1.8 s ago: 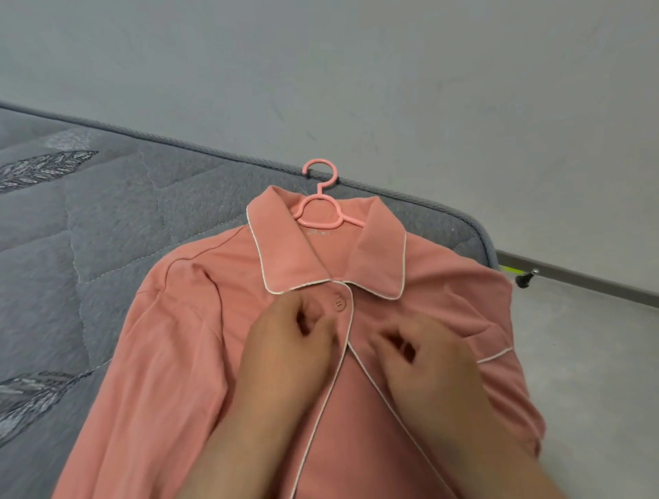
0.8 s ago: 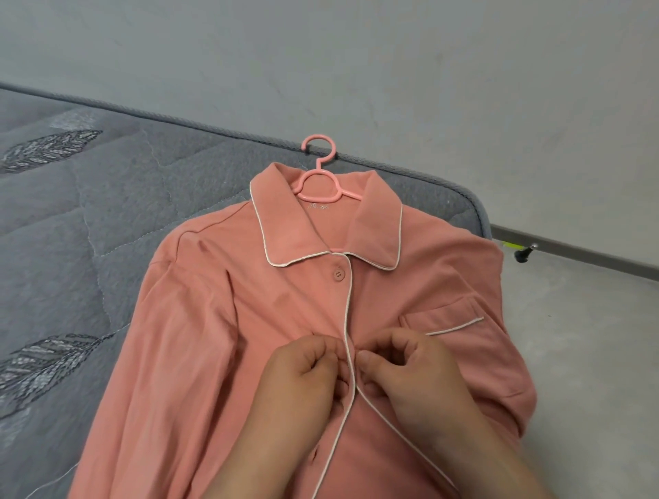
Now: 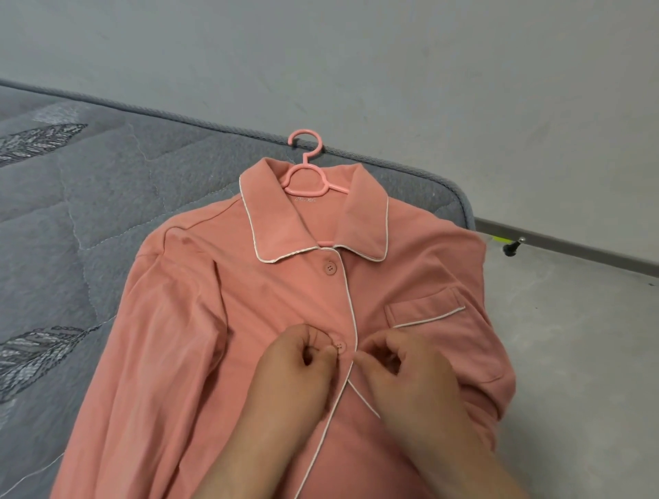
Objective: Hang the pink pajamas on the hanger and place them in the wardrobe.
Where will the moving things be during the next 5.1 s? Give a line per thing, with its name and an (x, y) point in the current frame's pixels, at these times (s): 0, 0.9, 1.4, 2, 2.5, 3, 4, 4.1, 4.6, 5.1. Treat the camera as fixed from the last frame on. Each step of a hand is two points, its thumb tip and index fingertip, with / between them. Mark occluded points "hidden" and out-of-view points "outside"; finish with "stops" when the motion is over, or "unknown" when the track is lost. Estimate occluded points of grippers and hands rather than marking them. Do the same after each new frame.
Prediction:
pink pajama shirt: (309, 329) (313, 391) (315, 393) (322, 433) (321, 480) outside outside outside outside outside
left hand: (330, 346)/(331, 357) (355, 466)/(386, 478) (352, 454)/(356, 474) outside outside outside outside outside outside outside
right hand: (350, 359)/(358, 366) (361, 460)/(362, 459) (366, 451)/(370, 453) outside outside outside outside outside outside outside

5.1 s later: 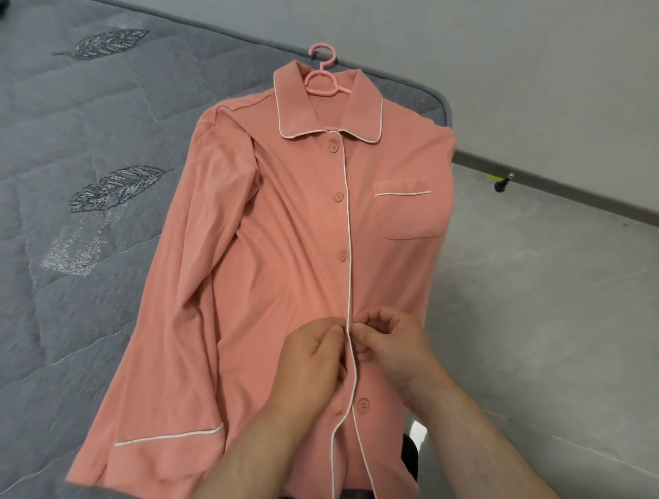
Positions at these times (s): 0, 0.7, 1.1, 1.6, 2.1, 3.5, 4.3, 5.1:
pink pajama shirt: (306, 273) (306, 271) (304, 271) (306, 272) (306, 275) (298, 281) (296, 281) (325, 244)
left hand: (339, 330)/(360, 342) (348, 329)/(355, 328) (350, 330)/(351, 338) (347, 323)/(345, 339) (361, 374)/(339, 374) (329, 414)/(346, 440) (340, 414)/(326, 346) (324, 94)/(305, 55)
right hand: (352, 328)/(349, 329) (349, 330)/(349, 325) (352, 319)/(353, 329) (354, 332)/(354, 315) (363, 400)/(357, 396) (351, 420)/(345, 421) (341, 385)/(358, 339) (369, 99)/(387, 68)

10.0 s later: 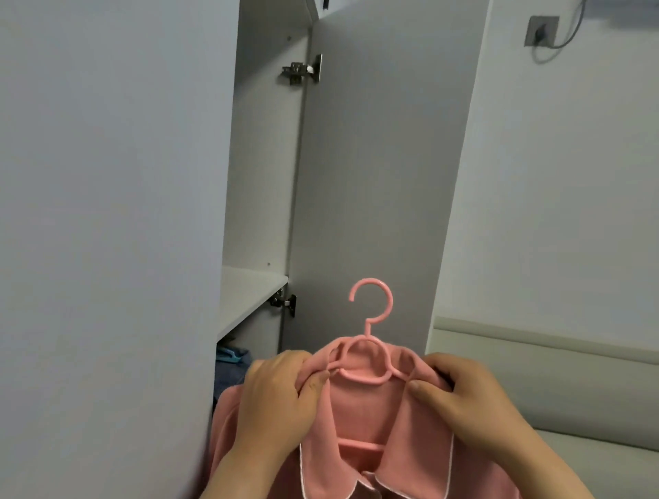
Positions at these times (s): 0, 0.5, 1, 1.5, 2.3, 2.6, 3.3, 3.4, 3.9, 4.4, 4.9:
pink pajama shirt: (360, 448) (296, 450) (261, 458) (228, 451) (199, 404) (183, 397) (170, 390) (173, 390) (185, 397) (183, 434) (194, 470)
pink plastic hanger: (366, 354) (297, 392) (260, 415) (246, 392) (219, 365) (198, 366) (181, 345) (187, 348) stops
left hand: (324, 372)/(317, 379) (268, 411)/(260, 404) (245, 438)/(235, 445) (243, 419)/(237, 430) (170, 352)/(151, 348) (157, 348)/(142, 342) (153, 347)/(138, 340) (154, 346)/(139, 340) (152, 347)/(138, 341) (152, 346)/(134, 337) (178, 351)/(153, 338)
right hand: (413, 391)/(416, 394) (321, 419)/(320, 414) (288, 439)/(300, 433) (297, 414)/(299, 417) (257, 379)/(259, 381) (240, 373)/(238, 369) (225, 358)/(219, 354) (231, 360)/(224, 356) (242, 369)/(244, 369) (239, 406)/(243, 403) (244, 460)/(260, 469)

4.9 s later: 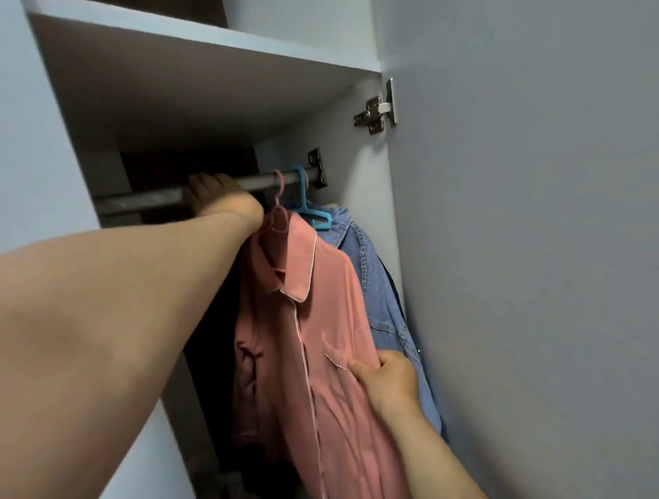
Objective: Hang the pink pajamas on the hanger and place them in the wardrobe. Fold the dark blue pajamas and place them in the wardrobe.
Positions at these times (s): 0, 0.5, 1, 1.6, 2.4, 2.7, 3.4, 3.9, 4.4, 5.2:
pink pajama shirt: (314, 365) (301, 357) (314, 365) (314, 365) (314, 365) (314, 365) hidden hidden hidden hidden
left hand: (241, 193)/(213, 175) (310, 338)/(316, 337) (314, 407)/(316, 378) (304, 435)/(306, 371) (343, 417)/(360, 390) outside unknown
right hand: (340, 354)/(370, 379) (346, 411)/(327, 396) (410, 422)/(388, 397) (408, 432)/(414, 372) (446, 433)/(474, 368) unknown

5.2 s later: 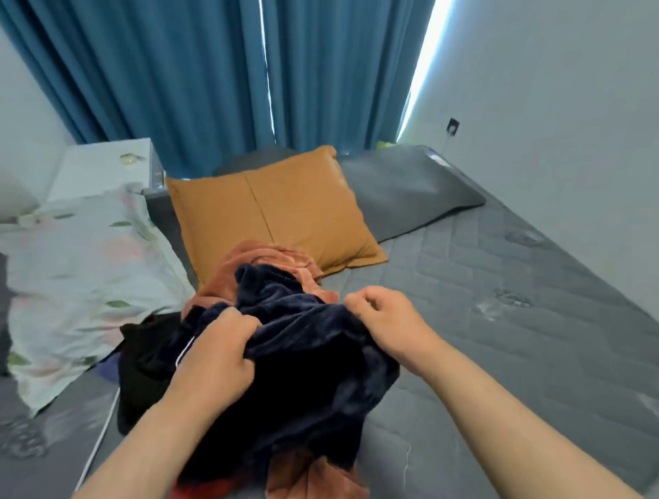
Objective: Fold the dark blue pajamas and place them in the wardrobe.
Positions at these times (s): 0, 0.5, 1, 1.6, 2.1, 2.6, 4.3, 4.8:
dark blue velvet pajamas: (283, 370) (431, 291) outside hidden hidden hidden hidden hidden
left hand: (241, 357)/(263, 339) (282, 61)/(281, 76) unknown
right hand: (340, 299)/(356, 318) outside unknown

